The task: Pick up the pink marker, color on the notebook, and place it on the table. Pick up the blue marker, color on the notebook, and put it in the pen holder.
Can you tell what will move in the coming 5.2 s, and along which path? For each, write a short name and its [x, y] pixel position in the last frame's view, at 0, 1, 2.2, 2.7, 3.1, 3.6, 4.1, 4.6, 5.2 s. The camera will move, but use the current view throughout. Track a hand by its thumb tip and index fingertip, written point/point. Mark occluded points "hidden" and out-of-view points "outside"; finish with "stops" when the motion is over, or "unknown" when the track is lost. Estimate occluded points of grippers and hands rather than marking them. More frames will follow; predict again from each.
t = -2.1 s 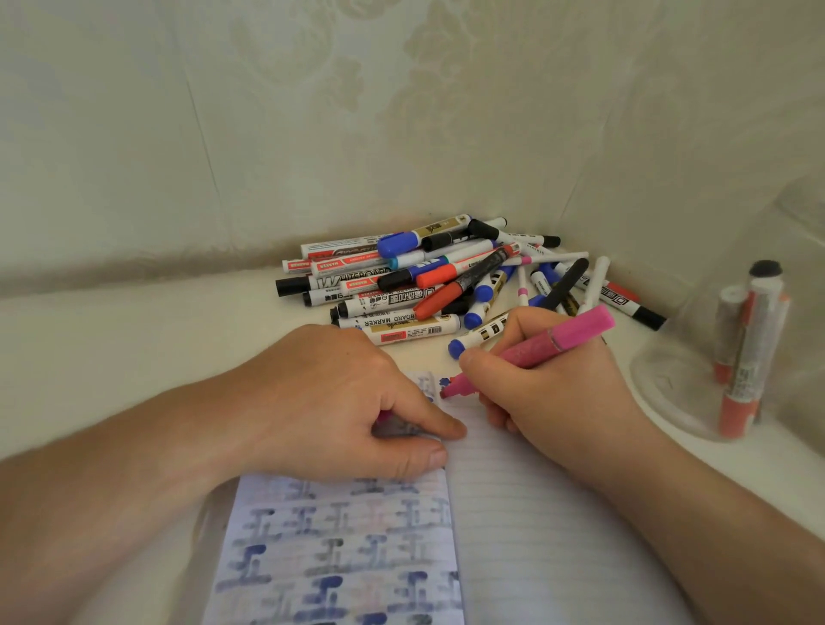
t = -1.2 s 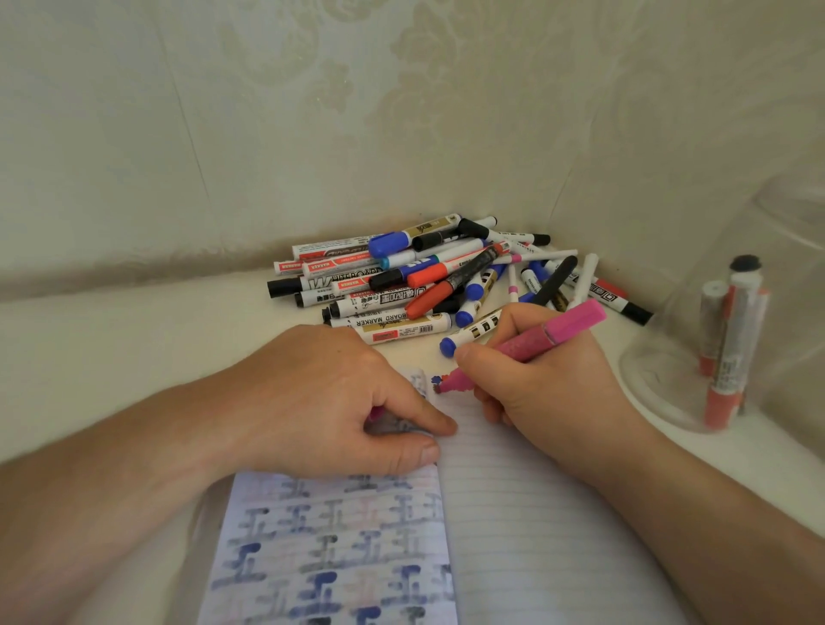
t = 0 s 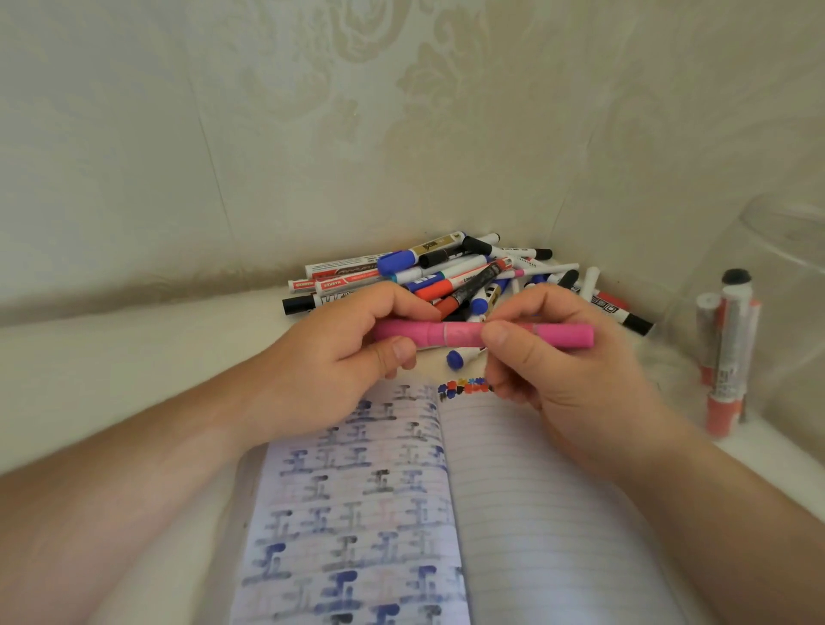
pink marker: [474, 335] [450, 429] hidden hidden hidden [6, 441] [128, 301] [136, 309] [136, 309]
white and gold marker with blue cap: [402, 345] [402, 345] [392, 341] [541, 390] [551, 382] [565, 343] [570, 340] [527, 363] [522, 362]
left hand: [410, 342]/[441, 319] [333, 354]/[356, 329] [348, 341]/[332, 337] [477, 402]/[491, 383] [492, 380]/[510, 386] [121, 406]/[89, 392] [248, 297]/[242, 284] [436, 459]/[474, 433] [447, 442]/[493, 412]
right hand: [476, 326]/[492, 328] [474, 349]/[474, 286] [525, 318]/[517, 330] [487, 362]/[442, 341] [493, 364]/[466, 329] [528, 308]/[509, 316] [485, 333]/[515, 336] [473, 370]/[492, 378] [472, 372]/[494, 384]

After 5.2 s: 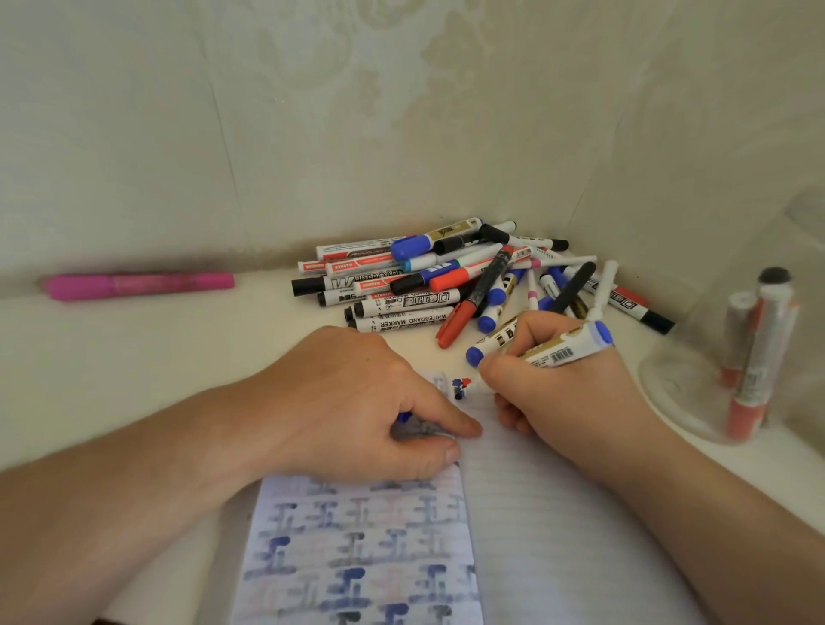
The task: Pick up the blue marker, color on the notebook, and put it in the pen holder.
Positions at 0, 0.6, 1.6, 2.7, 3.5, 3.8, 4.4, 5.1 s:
white and gold marker with blue cap: [541, 357] [544, 356] [581, 325] [483, 320] outside [763, 343] stops
white and gold marker with blue cap: [500, 339] [500, 339] [500, 339] [500, 339] [500, 339] [510, 331] [507, 299] [544, 320]
left hand: [464, 437]/[510, 407] [467, 436]/[511, 408] [414, 342]/[416, 308] [415, 296]/[443, 298] [512, 370]/[503, 348] [518, 358]/[485, 327] [524, 319]/[477, 312] [508, 338]/[491, 344]
right hand: [487, 365]/[511, 378] [493, 364]/[515, 372] [521, 330]/[547, 315] [507, 313]/[506, 332] outside outside [498, 315]/[491, 288] [485, 302]/[529, 329]

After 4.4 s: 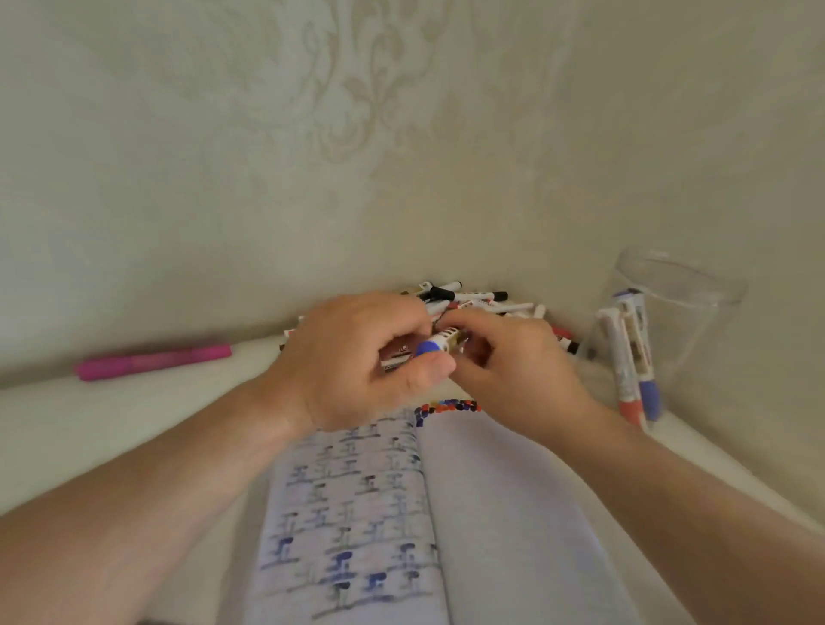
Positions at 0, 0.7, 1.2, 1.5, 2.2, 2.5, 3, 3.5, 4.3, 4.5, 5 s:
white and gold marker with blue cap: [445, 340] [476, 354] [480, 362] [531, 350] [493, 384] [490, 387] [494, 385] [493, 386] [489, 350] [454, 359] [434, 341]
left hand: [443, 350]/[418, 350] [448, 369]/[437, 375] [452, 376]/[435, 370] [436, 422]/[424, 392] [435, 433]/[431, 401] [436, 435]/[431, 402] [434, 436]/[430, 404] [436, 434]/[430, 403] [407, 369]/[422, 365] [411, 372]/[430, 358] [384, 314]/[385, 336]
right hand: [439, 353]/[432, 333] [426, 344]/[460, 360] [422, 351]/[460, 363] [476, 340]/[485, 356] [448, 399]/[466, 404] [446, 401]/[461, 405] [450, 400]/[466, 404] [448, 399]/[463, 402] [492, 341]/[451, 341] [472, 344]/[456, 350] [451, 338]/[447, 338]

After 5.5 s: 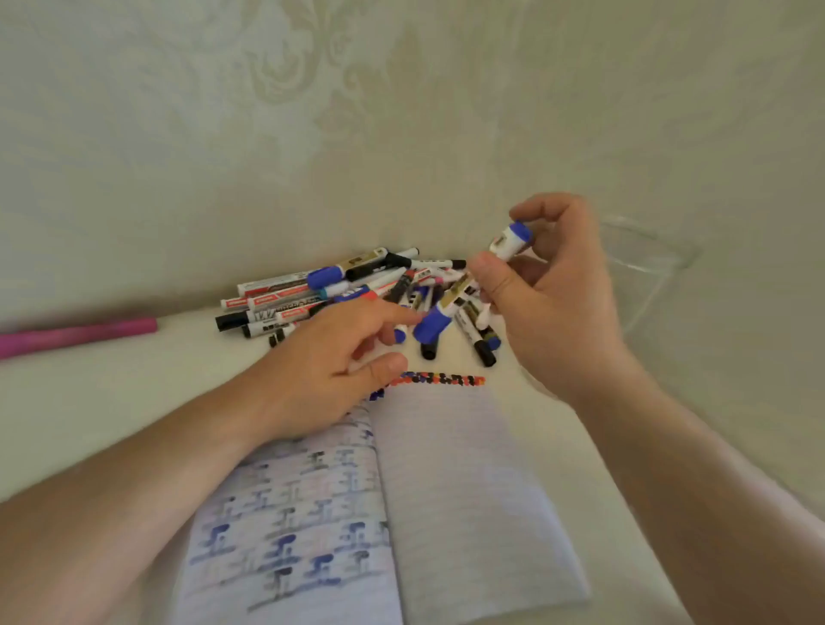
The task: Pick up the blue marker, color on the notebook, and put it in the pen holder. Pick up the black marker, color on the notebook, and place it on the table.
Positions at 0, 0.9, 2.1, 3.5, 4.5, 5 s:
white and gold marker with blue cap: [473, 282] [583, 328] stops
black marker with red cap: [394, 296] [394, 296] [422, 332] [440, 351] [436, 348] [435, 324]
left hand: [403, 355]/[419, 320] [422, 409]/[409, 385] [401, 341]/[420, 319] [405, 409]/[381, 373] [406, 410]/[383, 363] [395, 399]/[376, 350]
right hand: [477, 256]/[516, 221] [598, 283]/[619, 296] [403, 297]/[380, 301] [405, 372]/[417, 377] [403, 373]/[417, 377] [412, 345]/[418, 337]

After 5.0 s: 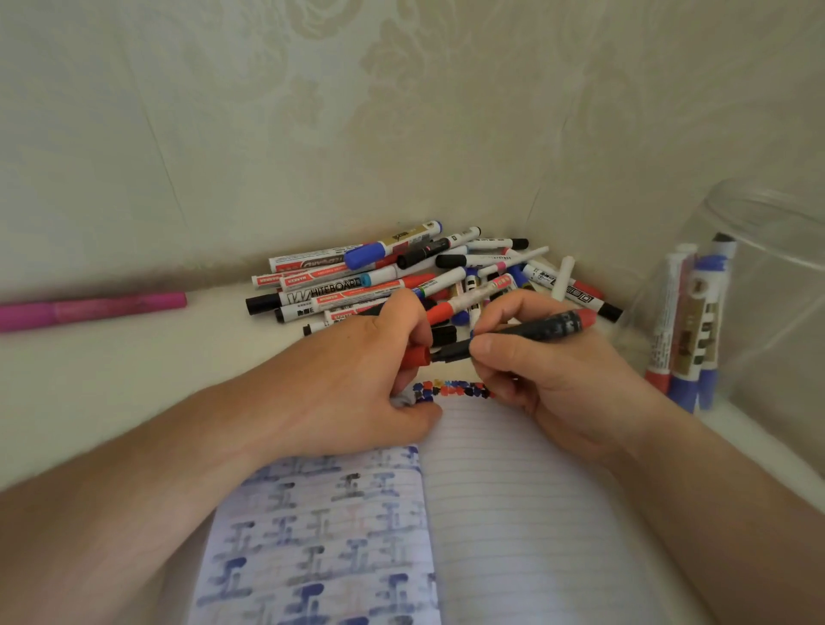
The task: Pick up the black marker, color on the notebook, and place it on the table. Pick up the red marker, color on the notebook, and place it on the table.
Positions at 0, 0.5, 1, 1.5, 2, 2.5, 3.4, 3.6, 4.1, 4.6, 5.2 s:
black marker with red cap: [516, 336] [456, 339] [404, 323] outside outside outside stops
white marker with red cap: [469, 299] [469, 299] [469, 299] [484, 337] [518, 289] [469, 348] [539, 296] [559, 293] [519, 360] stops
left hand: [444, 408]/[424, 348] [440, 373]/[421, 323] [396, 319]/[401, 309] outside outside [419, 340]/[413, 316] [411, 312]/[424, 317] [446, 411]/[429, 377] [455, 426]/[434, 374] [453, 425]/[432, 382] [453, 426]/[432, 382]
right hand: [471, 347]/[479, 338] [472, 317]/[470, 333] [455, 320]/[445, 303] [457, 350]/[440, 337] [509, 287]/[485, 242] [437, 349]/[428, 348] [553, 317]/[536, 267] [518, 300]/[527, 279] [455, 375]/[478, 378] [463, 369]/[486, 380] [461, 375]/[484, 381]

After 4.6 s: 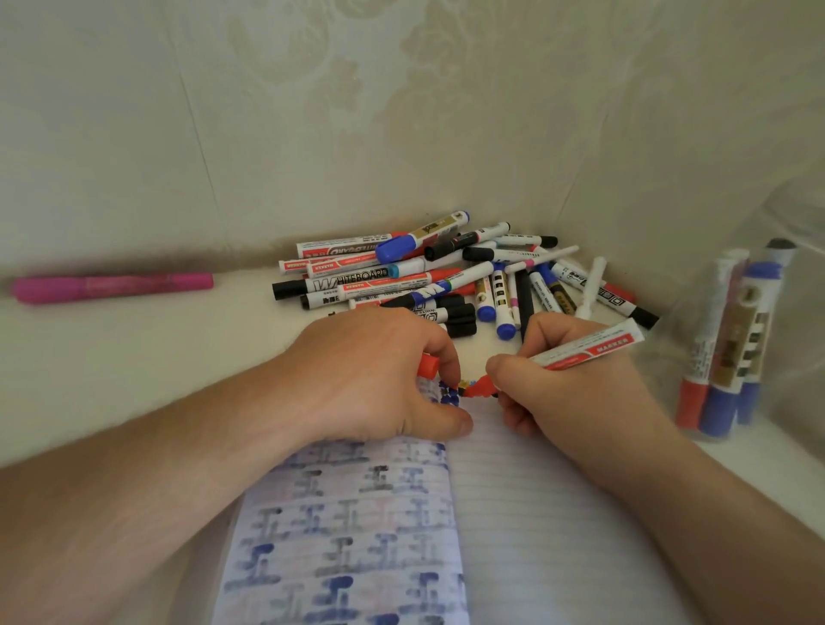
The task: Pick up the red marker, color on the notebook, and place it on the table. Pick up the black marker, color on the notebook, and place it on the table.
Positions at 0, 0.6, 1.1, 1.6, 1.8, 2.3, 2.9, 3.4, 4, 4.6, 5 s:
white marker with red cap: [557, 360] [553, 362] [558, 359] [580, 353] [554, 358] [522, 323] [410, 265] outside outside hidden hidden
slim all-black marker: [526, 308] [526, 308] [526, 308] [526, 308] [526, 308] [526, 308] [526, 308] [540, 326] [516, 229] [603, 318] [645, 320]
left hand: [481, 424]/[458, 379] [481, 426]/[459, 379] [481, 426]/[458, 382] [481, 421]/[460, 373] [480, 421]/[456, 369] [444, 344]/[468, 296] [347, 269]/[359, 253] outside [14, 292]/[51, 277] [532, 327]/[534, 313] [479, 364]/[461, 332]
right hand: [492, 367]/[516, 381] [490, 374]/[514, 382] [491, 366]/[515, 378] [485, 343]/[526, 357] [474, 356]/[505, 355] [545, 294]/[544, 321] [612, 263]/[593, 262] [511, 339]/[524, 341] [538, 294]/[555, 244] [610, 251]/[522, 260] [592, 292]/[573, 311]

